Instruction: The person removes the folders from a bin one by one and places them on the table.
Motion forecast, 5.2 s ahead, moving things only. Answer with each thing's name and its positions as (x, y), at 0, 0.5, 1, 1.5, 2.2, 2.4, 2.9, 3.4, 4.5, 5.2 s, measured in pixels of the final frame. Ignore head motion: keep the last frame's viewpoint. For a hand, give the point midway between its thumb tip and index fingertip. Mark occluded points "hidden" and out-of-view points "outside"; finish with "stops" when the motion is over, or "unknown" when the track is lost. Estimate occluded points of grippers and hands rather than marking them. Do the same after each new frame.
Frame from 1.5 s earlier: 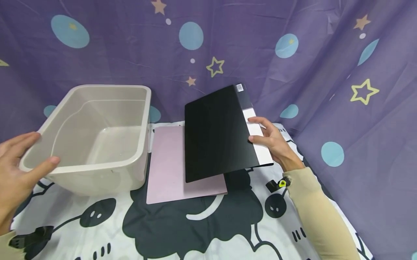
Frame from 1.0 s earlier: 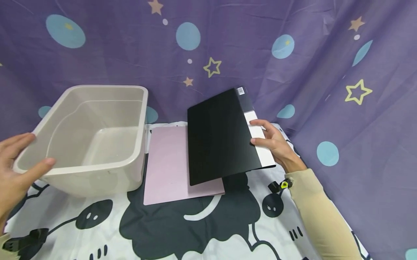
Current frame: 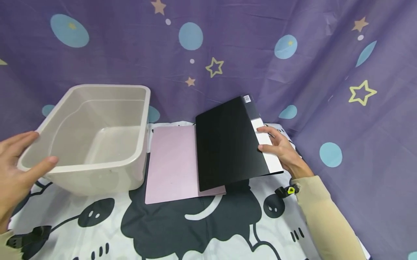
black folder with white spine label: (234, 143) (236, 145) (240, 146) (244, 147) (250, 145) (253, 145) (255, 144) (254, 146) stops
right hand: (253, 139) (255, 141) (259, 142) (261, 140) (268, 138) (270, 137) (272, 136) (270, 138) (272, 143) (273, 144)

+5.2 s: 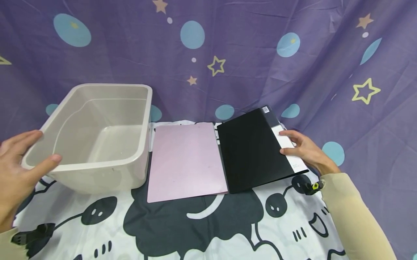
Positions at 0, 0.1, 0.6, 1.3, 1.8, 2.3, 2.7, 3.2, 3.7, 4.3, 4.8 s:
right hand: (275, 143) (275, 143) (275, 145) (275, 147) (275, 149) (275, 151) (275, 152) (274, 153) (273, 154) stops

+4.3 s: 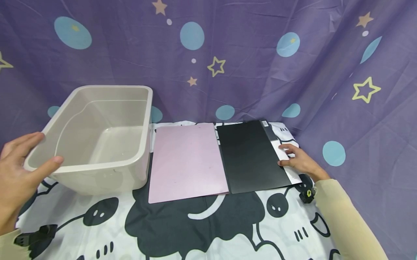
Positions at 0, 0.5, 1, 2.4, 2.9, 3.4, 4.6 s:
right hand: (274, 155) (273, 156) (273, 157) (275, 158) (275, 154) (274, 152) (256, 152)

